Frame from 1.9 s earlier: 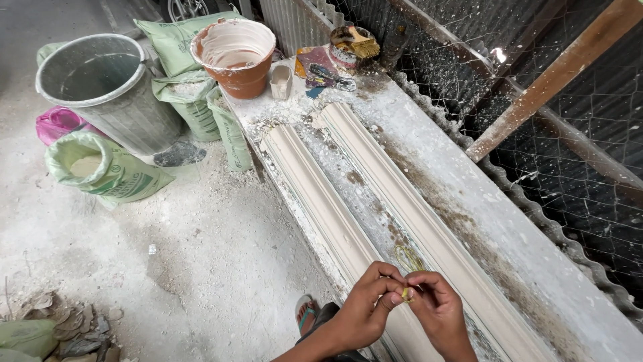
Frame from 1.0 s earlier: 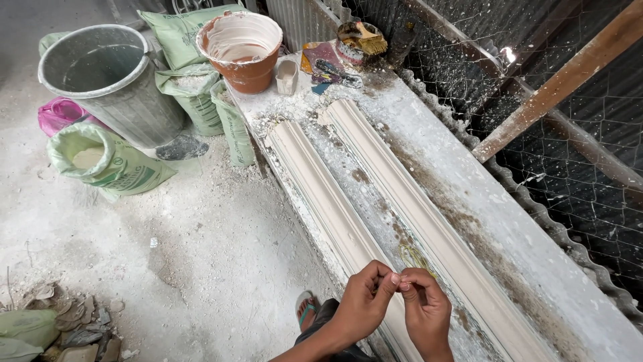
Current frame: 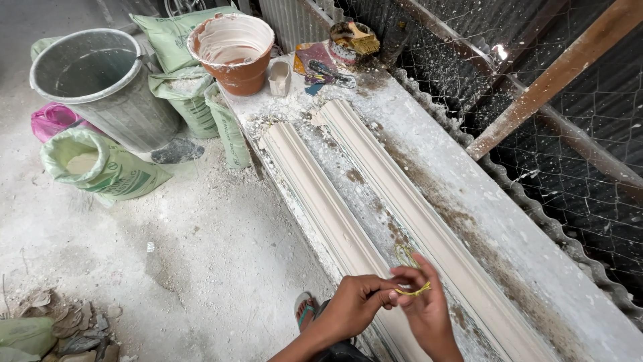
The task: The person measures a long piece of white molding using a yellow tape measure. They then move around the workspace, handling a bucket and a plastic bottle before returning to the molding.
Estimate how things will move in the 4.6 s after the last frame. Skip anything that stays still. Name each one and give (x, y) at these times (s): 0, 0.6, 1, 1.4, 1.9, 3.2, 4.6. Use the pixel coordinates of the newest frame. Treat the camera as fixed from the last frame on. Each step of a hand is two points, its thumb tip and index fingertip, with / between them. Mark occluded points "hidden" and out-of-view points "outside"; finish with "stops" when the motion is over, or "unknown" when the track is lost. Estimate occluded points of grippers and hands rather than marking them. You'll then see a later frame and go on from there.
short yellow cord: (413, 291) (413, 308) (399, 281) (419, 291) (429, 295) (408, 249) hidden
bunch of yellow cord loops: (405, 251) (405, 251) (405, 251) (405, 251) (405, 251) (405, 251) (391, 251)
left hand: (396, 295)/(400, 292) (386, 292)/(375, 309) (384, 278)/(391, 274) (411, 313)/(425, 314) (403, 305)/(412, 313) (397, 255)/(387, 254) (385, 233)/(397, 229)
right hand: (408, 286)/(407, 272) (434, 309)/(429, 316) (419, 288)/(410, 284) (437, 291)/(429, 286) (447, 292)/(445, 292) (421, 252)/(421, 253) (397, 250)/(401, 254)

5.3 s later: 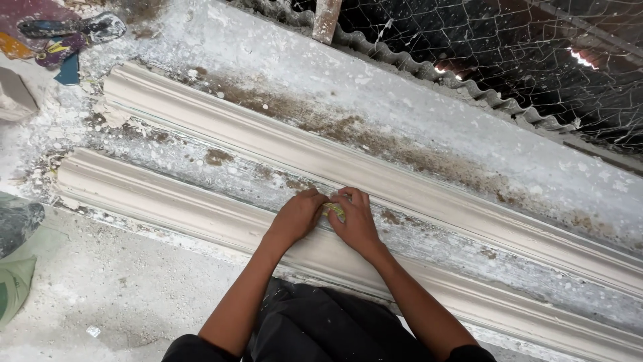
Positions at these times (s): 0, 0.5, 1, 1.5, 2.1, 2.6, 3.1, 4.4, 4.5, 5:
bunch of yellow cord loops: (334, 209) (378, 208) (547, 225) outside outside outside hidden hidden hidden hidden
left hand: (317, 208)/(324, 200) (381, 211)/(383, 196) (624, 239)/(621, 220) unknown
right hand: (331, 212)/(332, 198) (390, 224)/(388, 226) (590, 252)/(578, 249) outside outside (573, 194)/(561, 189) (349, 291)/(339, 284) (3, 57)/(27, 44) outside outside

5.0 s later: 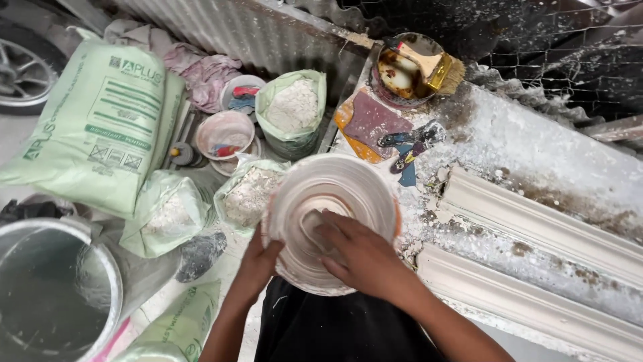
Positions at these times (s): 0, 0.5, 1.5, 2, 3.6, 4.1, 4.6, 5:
plaster-coated orange bucket: (332, 221) (285, 94) (297, 132) stops
small white plastic scoop: (318, 231) (293, 100) (297, 134) stops
plastic oil bottle with yellow label: (183, 154) (183, 154) (183, 154) (183, 154) (158, 154) (178, 155) (165, 186) (260, 258)
yellow bottle cap: (174, 152) (174, 152) (174, 152) (174, 152) hidden (171, 156) (162, 188) (234, 245)
left hand: (280, 241)/(267, 217) (273, 135)/(251, 127) (291, 161)/(295, 166) (322, 246)/(311, 223) (158, 156)/(143, 153) (169, 152)/(154, 151) (159, 186)/(144, 178) (243, 266)/(225, 240)
right hand: (327, 260)/(324, 229) (406, 209)/(405, 202) (408, 199)/(404, 194) (315, 207)/(285, 224) unknown

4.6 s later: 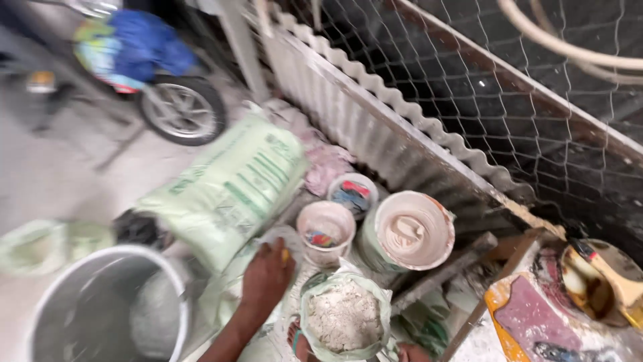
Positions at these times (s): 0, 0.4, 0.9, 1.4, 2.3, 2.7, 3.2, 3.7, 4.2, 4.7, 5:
plastic oil bottle with yellow label: (281, 251) outside outside outside outside outside (481, 348) (477, 327) (473, 324) stops
yellow bottle cap: (285, 256) outside outside outside outside (453, 355) hidden hidden hidden hidden hidden
left hand: (287, 256)/(279, 243) outside outside outside outside outside (421, 326)/(422, 331) (434, 318)/(424, 323) (449, 319)/(433, 321) (458, 323)/(438, 326) (463, 326)/(442, 328)
right hand: (406, 343)/(401, 336) outside/(448, 345) unknown

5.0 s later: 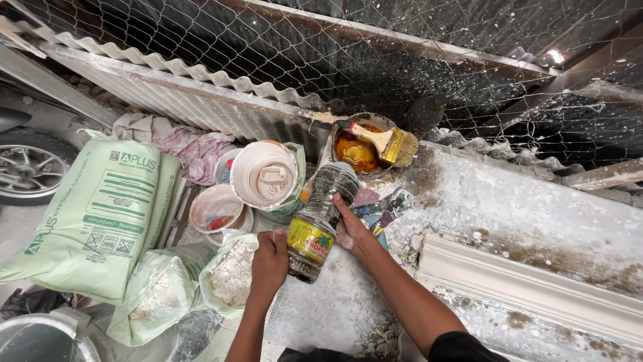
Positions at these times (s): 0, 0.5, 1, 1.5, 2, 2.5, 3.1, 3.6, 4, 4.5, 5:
plastic oil bottle with yellow label: (321, 218) (322, 220) (324, 218) (325, 217) (327, 212) (321, 219) (306, 270) (313, 270) (319, 269) (321, 263) (308, 277)
yellow bottle cap: hidden hidden hidden hidden hidden (251, 243) (276, 297) (286, 280) hidden hidden hidden
left hand: (280, 230)/(277, 240) (281, 230)/(276, 237) (281, 230)/(277, 237) (282, 228)/(277, 236) (283, 231)/(281, 237) (254, 249)/(255, 245) (266, 317)/(277, 285) (291, 304)/(278, 290) (309, 307)/(291, 292) (314, 300)/(298, 283) (304, 309)/(294, 294)
right hand: (338, 195)/(319, 201) (340, 195)/(319, 199) (342, 193)/(320, 199) (345, 191)/(321, 196) (343, 191)/(323, 195) (329, 213)/(320, 196) (305, 314)/(291, 252) (305, 313)/(297, 253) (309, 299)/(302, 261) (310, 295)/(311, 271) (303, 311)/(298, 267)

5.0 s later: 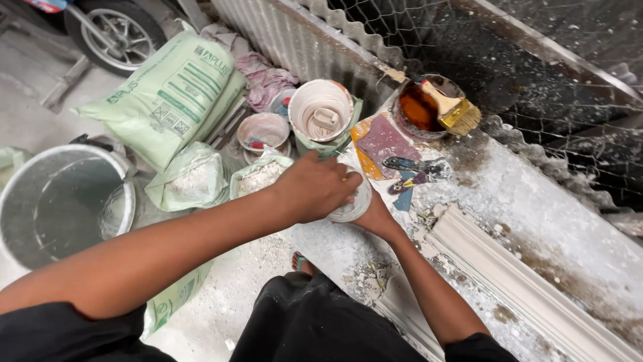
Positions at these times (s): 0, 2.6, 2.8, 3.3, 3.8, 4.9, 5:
plastic oil bottle with yellow label: (349, 194) (220, 138) stops
putty knife with purple and yellow handle: (415, 179) (415, 179) (415, 179) (415, 179) (415, 179) (436, 316) (422, 328)
left hand: (349, 201)/(345, 184) (186, 106)/(209, 106) (190, 118)/(223, 112) (361, 291)/(375, 270) (406, 243)/(402, 218) outside/(447, 348) outside/(440, 354)
right hand: (334, 218)/(343, 184) (356, 237)/(359, 225) (309, 212)/(314, 200) (373, 264)/(367, 235) (481, 340)/(460, 307) (444, 340)/(423, 327) (441, 349)/(420, 340)

